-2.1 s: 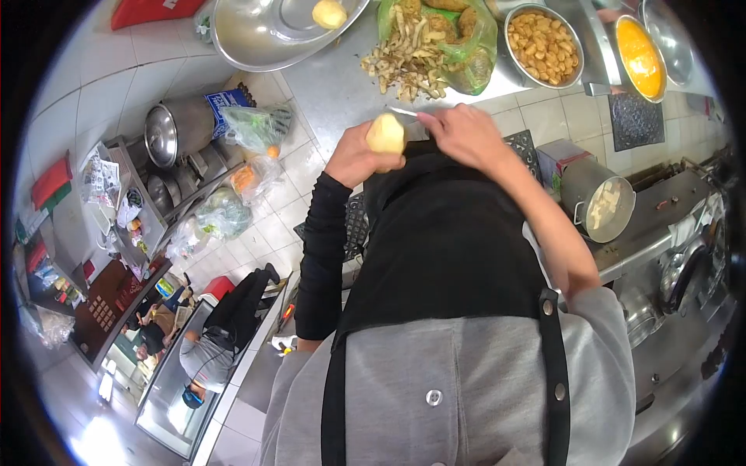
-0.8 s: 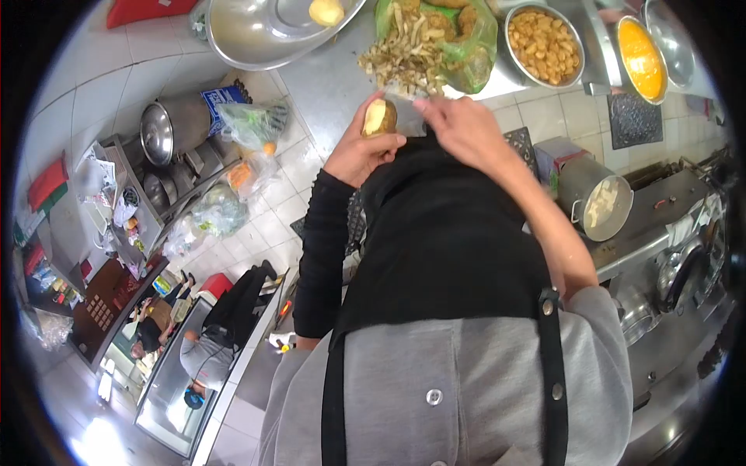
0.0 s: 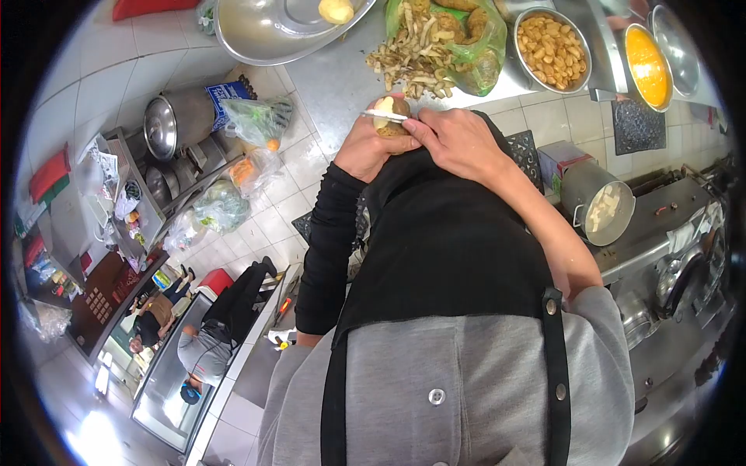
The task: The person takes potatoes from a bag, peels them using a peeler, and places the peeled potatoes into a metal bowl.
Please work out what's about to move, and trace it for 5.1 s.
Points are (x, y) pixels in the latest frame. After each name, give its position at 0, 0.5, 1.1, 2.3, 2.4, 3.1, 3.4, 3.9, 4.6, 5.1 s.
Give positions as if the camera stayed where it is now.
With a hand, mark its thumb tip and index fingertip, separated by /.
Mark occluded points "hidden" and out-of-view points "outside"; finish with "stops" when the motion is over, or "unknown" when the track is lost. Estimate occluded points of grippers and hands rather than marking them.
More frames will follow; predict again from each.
black-handled metal peeler: (394, 116) (415, 98) (407, 107) (398, 106) (414, 98) (428, 94) (437, 99) (422, 92) (415, 93) (425, 85)
left hand: (414, 139)/(407, 98) (402, 141)/(402, 110) (410, 136)/(403, 96) (406, 136)/(410, 108) (405, 143)/(410, 114) (404, 142)/(404, 123) (404, 141)/(402, 125) (392, 134)/(384, 116) (393, 136)/(387, 113) (414, 141)/(395, 88)
right hand: (408, 122)/(430, 136) (426, 106)/(440, 118) (420, 114)/(439, 126) (419, 111)/(436, 122) (427, 107)/(441, 119) (439, 100)/(457, 120) (444, 98)/(461, 114) (435, 98)/(450, 121) (429, 98)/(446, 111) (405, 123)/(413, 118)

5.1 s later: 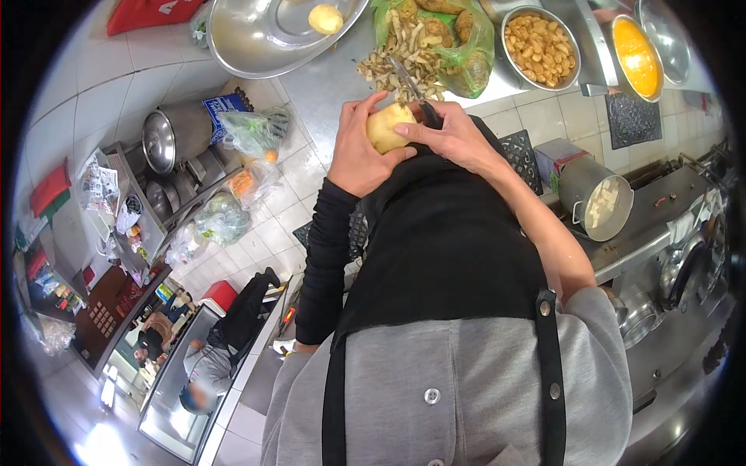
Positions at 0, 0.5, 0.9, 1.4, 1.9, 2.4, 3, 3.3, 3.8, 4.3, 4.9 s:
partly peeled yellow potato: (390, 128) (385, 129) (385, 130) (402, 124) (387, 115) (388, 116) (376, 131) (372, 132) (382, 126) (383, 131) (378, 131)
black-handled metal peeler: (415, 91) (412, 98) (399, 121) (426, 80) (418, 87) (389, 124) (423, 95) (415, 103) (395, 116) (401, 117) (416, 108)
left hand: (407, 147)/(385, 96) (395, 145)/(388, 125) (390, 145)/(379, 124) (416, 141)/(389, 89) (411, 129)/(382, 84) (411, 143)/(402, 105) (391, 139)/(392, 110) (384, 145)/(387, 116) (406, 144)/(392, 112) (396, 153)/(380, 125) (396, 151)/(392, 131)
right hand: (397, 130)/(405, 125) (419, 112)/(436, 113) (413, 130)/(437, 137) (409, 106)/(411, 112) (408, 106)/(419, 124) (409, 126)/(427, 127) (432, 101)/(445, 110) (424, 107)/(440, 117) (410, 123)/(425, 128) (419, 123)/(437, 129) (431, 124)/(443, 137)

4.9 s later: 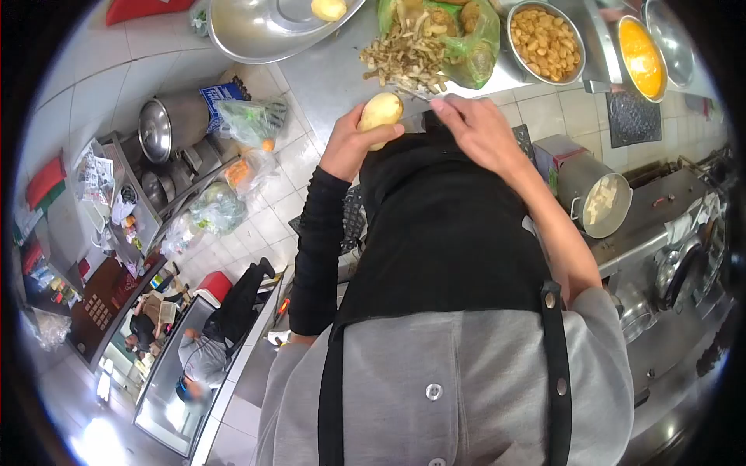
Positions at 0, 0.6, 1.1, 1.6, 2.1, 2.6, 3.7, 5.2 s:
partly peeled yellow potato: (380, 118) (384, 113) (393, 119) (392, 113) (388, 109) (390, 101) (391, 118) (391, 97)
black-handled metal peeler: (420, 96) (430, 90) (411, 102) (399, 108) (411, 95) (408, 92) (413, 100) (427, 90)
left hand: (398, 138)/(393, 118) (399, 137)/(391, 127) (405, 140)/(412, 119) (411, 137)/(409, 118) (407, 128)/(406, 108) (416, 121)/(398, 98) (399, 134)/(410, 114) (388, 118)/(385, 93)
right hand: (434, 112)/(446, 126) (445, 92)/(459, 106) (423, 110)/(432, 122) (420, 114)/(436, 124) (423, 102)/(438, 112) (424, 103)/(440, 112) (427, 109)/(441, 118) (441, 95)/(456, 114)

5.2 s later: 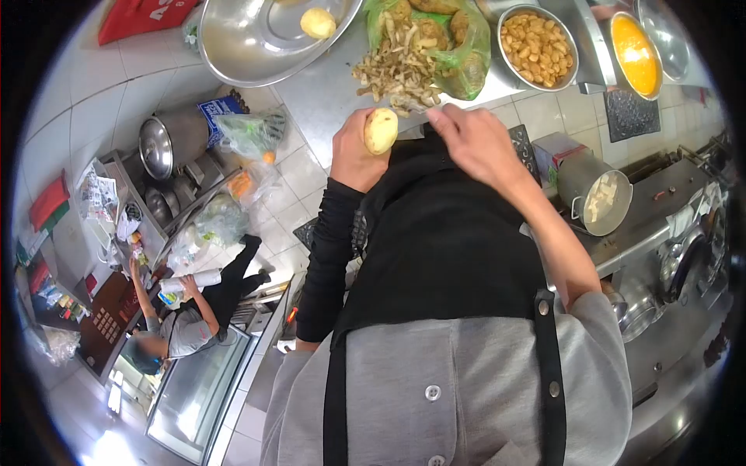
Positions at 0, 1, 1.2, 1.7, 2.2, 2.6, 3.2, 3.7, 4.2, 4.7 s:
partly peeled yellow potato: (380, 130) (316, 5) stops
black-handled metal peeler: (420, 108) (496, 90) (494, 88) (493, 87) (471, 79) (392, 109) (397, 102) (393, 110) stops
large brown potato: (431, 34) (431, 34) (433, 33) (436, 31) (368, 55) (382, 95) (365, 134) stops
left hand: (383, 137)/(378, 112) (422, 33)/(429, 19) (434, 18)/(440, 8) (440, 47)/(442, 15) (322, 46)/(348, 21) (345, 65)/(385, 65) (340, 107)/(371, 110) (341, 102)/(373, 102) (350, 108)/(375, 111) (343, 107)/(375, 108)
right hand: (433, 113)/(449, 131) (507, 103)/(508, 122) (504, 103)/(507, 120) (501, 101)/(503, 119) (481, 91)/(485, 109) (409, 118)/(431, 119) (413, 114)/(429, 123) (412, 118)/(431, 131) (411, 113)/(430, 126) (409, 113)/(425, 127)

